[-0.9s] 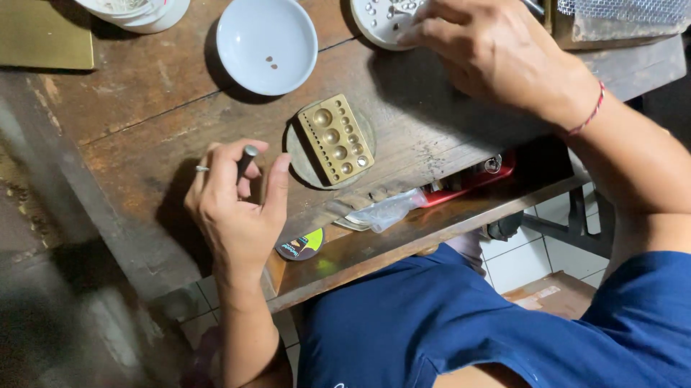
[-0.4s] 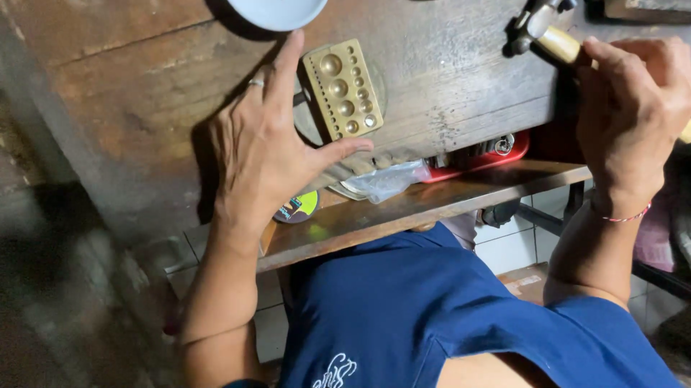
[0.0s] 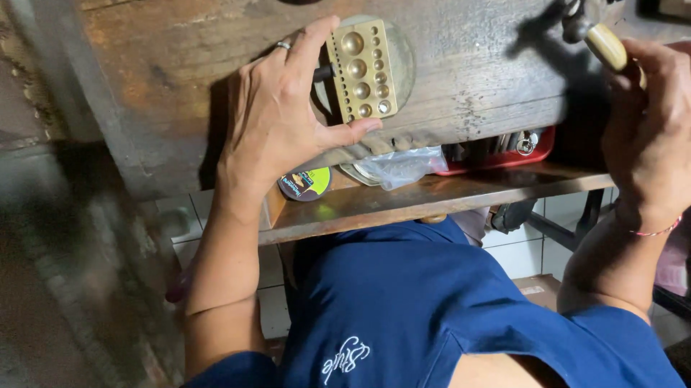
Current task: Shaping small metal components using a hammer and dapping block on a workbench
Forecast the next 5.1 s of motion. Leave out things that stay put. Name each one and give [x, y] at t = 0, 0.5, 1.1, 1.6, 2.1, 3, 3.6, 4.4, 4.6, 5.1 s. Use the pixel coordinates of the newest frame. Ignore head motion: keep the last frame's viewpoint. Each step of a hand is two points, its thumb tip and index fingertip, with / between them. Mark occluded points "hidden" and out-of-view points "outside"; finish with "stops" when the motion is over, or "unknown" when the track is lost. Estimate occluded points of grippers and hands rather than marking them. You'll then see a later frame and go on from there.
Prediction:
hammer with wooden handle: [608, 48] [461, 74] [456, 78] [471, 81] [561, 85] [612, 85] [603, 94] [603, 101] [604, 99] [608, 88]
steel dapping punch: [323, 73] [242, 45] [385, 78] [411, 90] [371, 102] [300, 107] [344, 107] [312, 125] [357, 149] [320, 87]
left hand: [374, 125]/[333, 21] [245, 69]/[265, 43] [398, 96]/[388, 67] [416, 100]/[408, 74] [372, 108]/[381, 93] [350, 116]/[336, 120] [364, 107]/[359, 105] [348, 105]/[329, 119] [369, 119]/[373, 108] [380, 116]/[317, 45]
right hand: [624, 74]/[630, 49] [483, 93]/[449, 52] [468, 95]/[454, 58] [484, 91]/[475, 55] [564, 105]/[585, 49] [604, 109]/[599, 80] [594, 110]/[593, 96] [593, 119]/[588, 96] [595, 118]/[594, 97] [600, 109]/[590, 116]

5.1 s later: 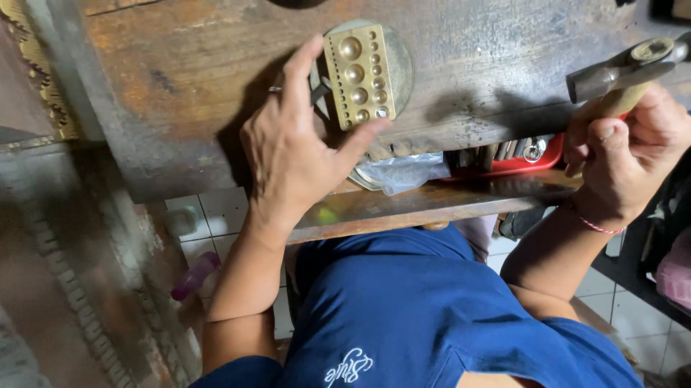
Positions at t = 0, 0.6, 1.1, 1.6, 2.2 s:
hammer with wooden handle: [621, 97] [579, 91] [478, 95] [474, 103] [545, 93]
steel dapping punch: [320, 93] [335, 88] [337, 84] [314, 75] [396, 100]
brass dapping block: [360, 77] [370, 79] [369, 76] [372, 84] [372, 84]
left hand: [381, 123]/[317, 51] [403, 130]/[325, 27] [400, 121]/[326, 37] [386, 114]/[319, 70] [414, 114]/[411, 94]
right hand: [612, 118]/[601, 125] [567, 115]/[574, 68] [492, 106]/[483, 70] [490, 115]/[478, 76] [550, 110]/[555, 75]

